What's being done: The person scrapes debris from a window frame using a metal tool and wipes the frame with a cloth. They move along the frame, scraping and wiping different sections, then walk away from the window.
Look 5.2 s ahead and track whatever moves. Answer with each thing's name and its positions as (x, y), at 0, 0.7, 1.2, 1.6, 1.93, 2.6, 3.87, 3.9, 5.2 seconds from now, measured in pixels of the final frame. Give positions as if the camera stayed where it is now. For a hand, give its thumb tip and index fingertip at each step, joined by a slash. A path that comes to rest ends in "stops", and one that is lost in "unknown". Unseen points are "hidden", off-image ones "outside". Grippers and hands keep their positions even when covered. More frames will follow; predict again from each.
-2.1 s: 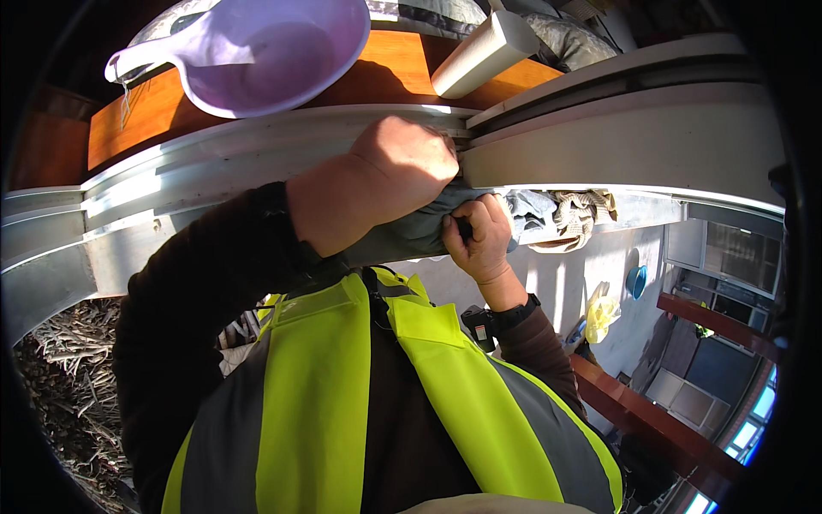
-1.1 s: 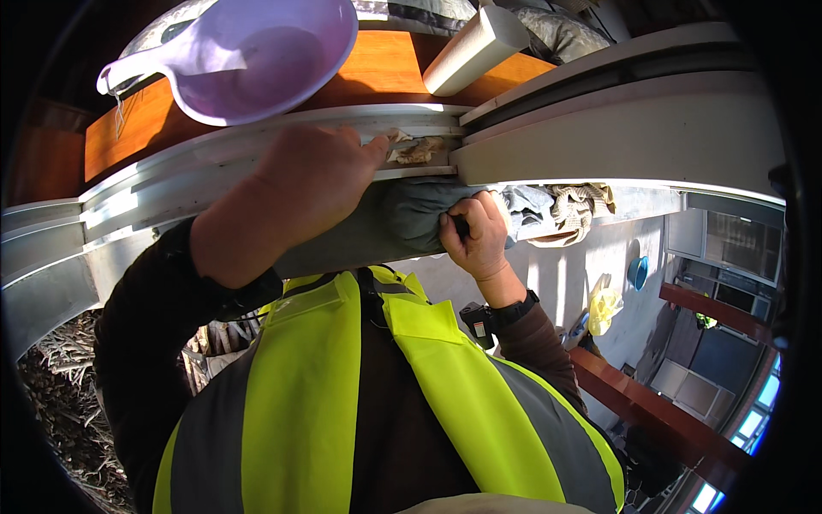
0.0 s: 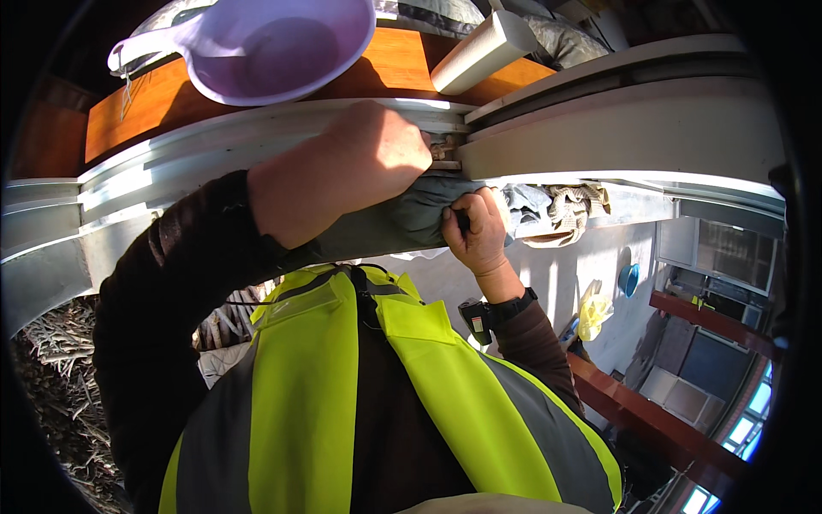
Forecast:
metal screwdriver with dark handle: hidden hidden (409, 135) (401, 137) (394, 138) (382, 141) hidden hidden (375, 148)
dirty crumpled paper wad: (441, 149) (444, 146) (428, 146) (436, 138) (448, 141) (402, 140) (421, 145) (410, 144) (400, 142)
left hand: (410, 155)/(414, 140) (408, 147)/(438, 134) (365, 136)/(398, 117) (397, 152)/(421, 131) (424, 147)/(447, 128) (333, 155)/(373, 128) (383, 157)/(392, 145) (369, 155)/(385, 143) (333, 152)/(375, 138)

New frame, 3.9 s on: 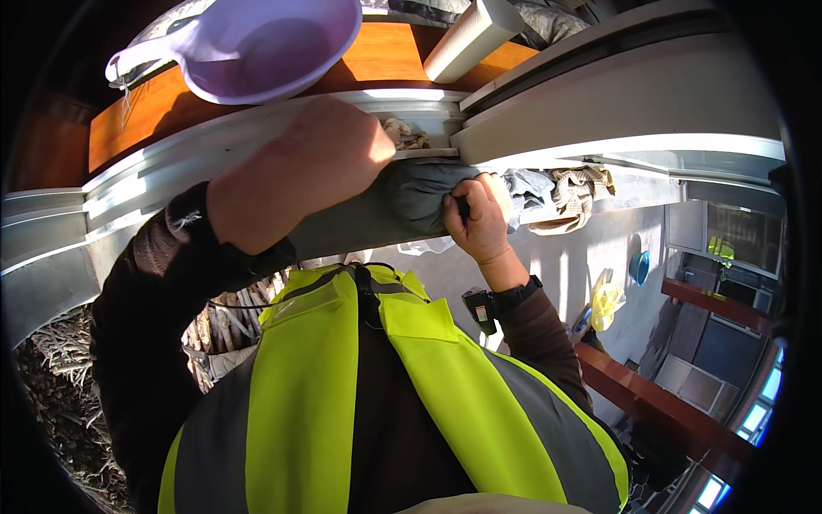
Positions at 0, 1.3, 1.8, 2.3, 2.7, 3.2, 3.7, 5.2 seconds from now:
metal screwdriver with dark handle: hidden (371, 140) (381, 136) (371, 141) (406, 141) (387, 133) (336, 144) (144, 197)
dirty crumpled paper wad: (406, 135) (396, 133) (402, 135) (400, 137) (430, 136) (410, 132) (344, 133) (172, 190)
left hand: (366, 148)/(381, 135) (330, 146)/(371, 131) (341, 146)/(371, 131) (329, 141)/(359, 128) (377, 142)/(405, 131) (350, 171)/(379, 137) (299, 172)/(329, 141) (128, 203)/(137, 194)

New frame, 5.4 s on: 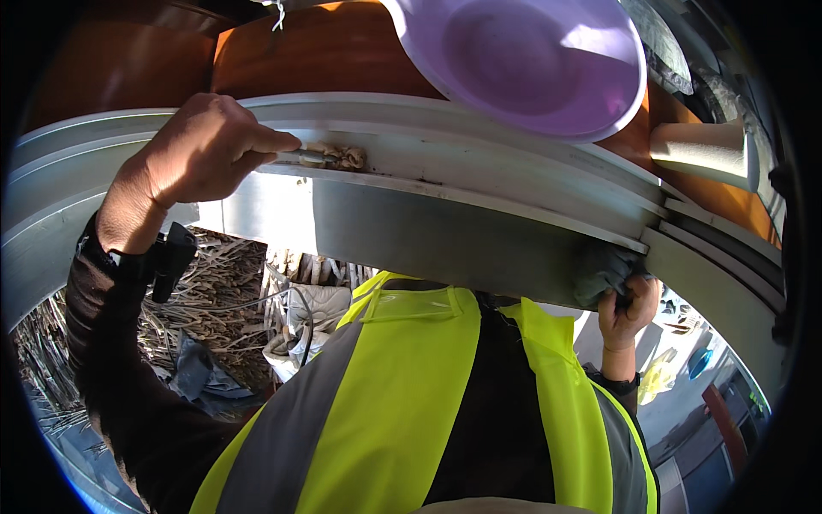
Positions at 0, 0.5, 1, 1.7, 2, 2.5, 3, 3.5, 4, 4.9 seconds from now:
metal screwdriver with dark handle: (295, 153) (428, 172) (431, 172) (333, 161) (418, 166) (488, 187) (423, 175) (273, 155) (209, 148) (199, 157)
dirty crumpled paper wad: (337, 157) (466, 178) (471, 180) (383, 165) (458, 177) (528, 192) (469, 177) (319, 153) (253, 145) (224, 151)
left hand: (277, 153)/(293, 140) (377, 174)/(418, 157) (376, 175)/(403, 156) (306, 161)/(335, 149) (370, 161)/(400, 153) (461, 182)/(492, 171) (389, 177)/(420, 165) (245, 164)/(269, 148) (188, 154)/(201, 140) (181, 159)/(190, 151)

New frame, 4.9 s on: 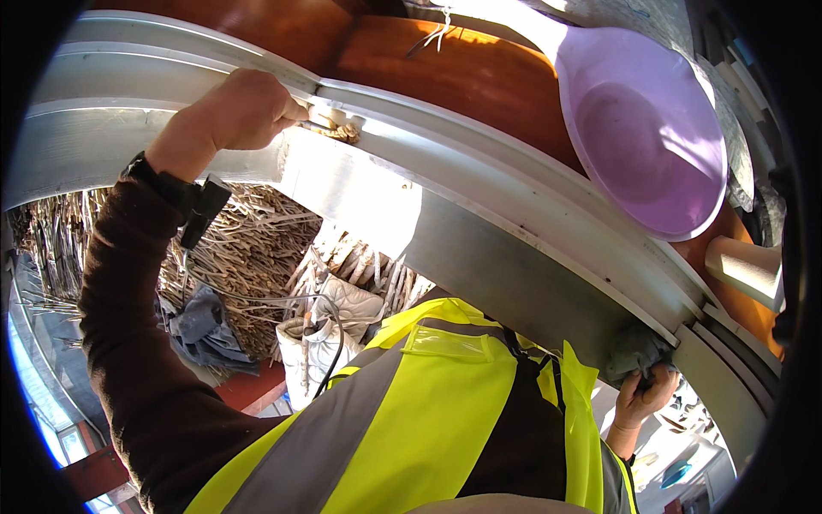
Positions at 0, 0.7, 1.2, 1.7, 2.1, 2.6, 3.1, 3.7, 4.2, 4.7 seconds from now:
metal screwdriver with dark handle: (310, 123) (299, 119) (312, 138) (345, 142) (299, 122) (350, 140) (441, 175) (534, 202) (661, 288) (657, 303)
dirty crumpled paper wad: (337, 128) (326, 123) (339, 122) (363, 123) (312, 108) (372, 124) (475, 164) (573, 215) (674, 299) (672, 309)
left hand: (291, 118)/(302, 114) (282, 117)/(290, 112) (297, 158)/(304, 138) (326, 174)/(338, 142) (294, 135)/(290, 135) (337, 166)/(345, 139) (421, 200)/(429, 180) (512, 203)/(530, 190) (637, 282)/(657, 270) (648, 297)/(659, 292)
right hand: (641, 370)/(655, 364) (640, 366)/(655, 363) (641, 363)/(654, 360) (644, 357)/(658, 355) (643, 357)/(655, 355) (643, 356)/(655, 354) (643, 354)/(656, 352) (638, 354)/(651, 352) stops

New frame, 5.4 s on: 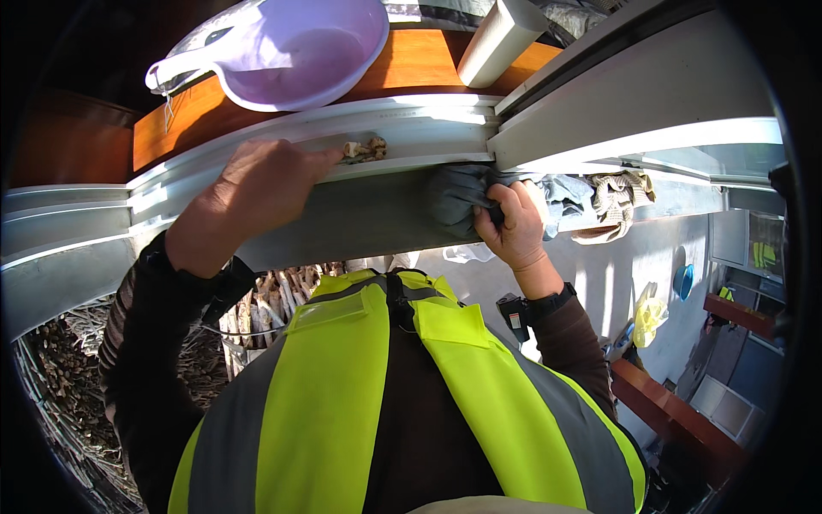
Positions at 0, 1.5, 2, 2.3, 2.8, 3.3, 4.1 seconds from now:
metal screwdriver with dark handle: (342, 157) (182, 209) (139, 217) (179, 187) (203, 164) (268, 201) (458, 294)
dirty crumpled paper wad: (365, 150) (209, 187) (175, 199) (179, 196) (203, 185) (276, 227) (456, 313)
gray-blue cloth: (467, 197) (484, 199) (483, 196) (487, 192) (490, 192) (478, 188) (465, 173)
left hand: (307, 171)/(338, 148) (170, 221)/(175, 208) (143, 235)/(139, 225) (188, 196)/(175, 199) (202, 185)/(201, 187) (270, 226)/(273, 215) (450, 303)/(446, 294)
right hand: (481, 208)/(490, 195) (494, 207)/(501, 196) (496, 206)/(501, 194) (494, 204)/(502, 191) (501, 203)/(506, 190) (497, 208)/(501, 189) (461, 314)/(454, 307)

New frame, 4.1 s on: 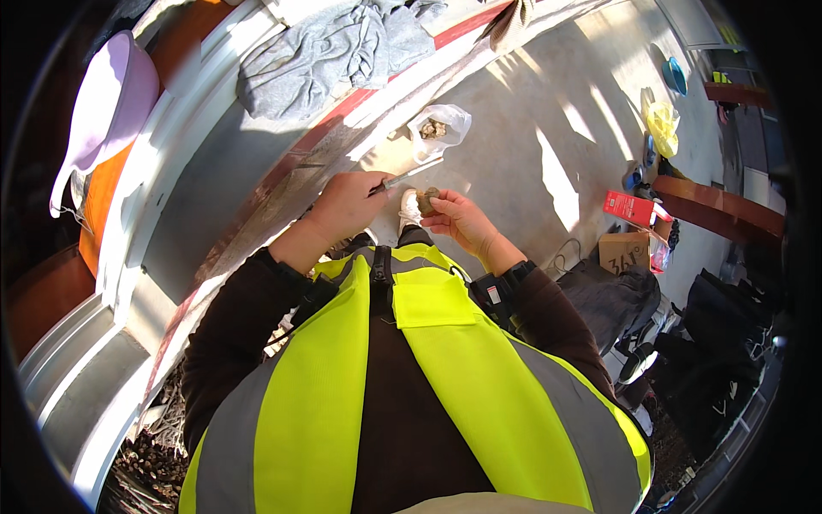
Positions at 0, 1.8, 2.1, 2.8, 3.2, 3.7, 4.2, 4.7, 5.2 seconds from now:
metal screwdriver with dark handle: (399, 179) (203, 190) (201, 184) hidden hidden hidden hidden hidden hidden
gray-blue cloth: (315, 64) (372, 38) (421, 12) (186, 288) (137, 318) (162, 267) (158, 281) (125, 288) (168, 293)
left hand: (395, 192)/(390, 187) (203, 205)/(191, 186) (215, 208)/(192, 175) (142, 339)/(108, 324) (117, 321)/(103, 326) (169, 245)/(136, 228) (159, 262)/(128, 244) (96, 298)/(86, 290) (182, 312)/(179, 288)
right hand: (434, 200)/(426, 198) (390, 23)/(402, 9) outside (202, 195)/(183, 179) (228, 171)/(205, 168) (314, 76)/(299, 73) (310, 83)/(292, 80) stops

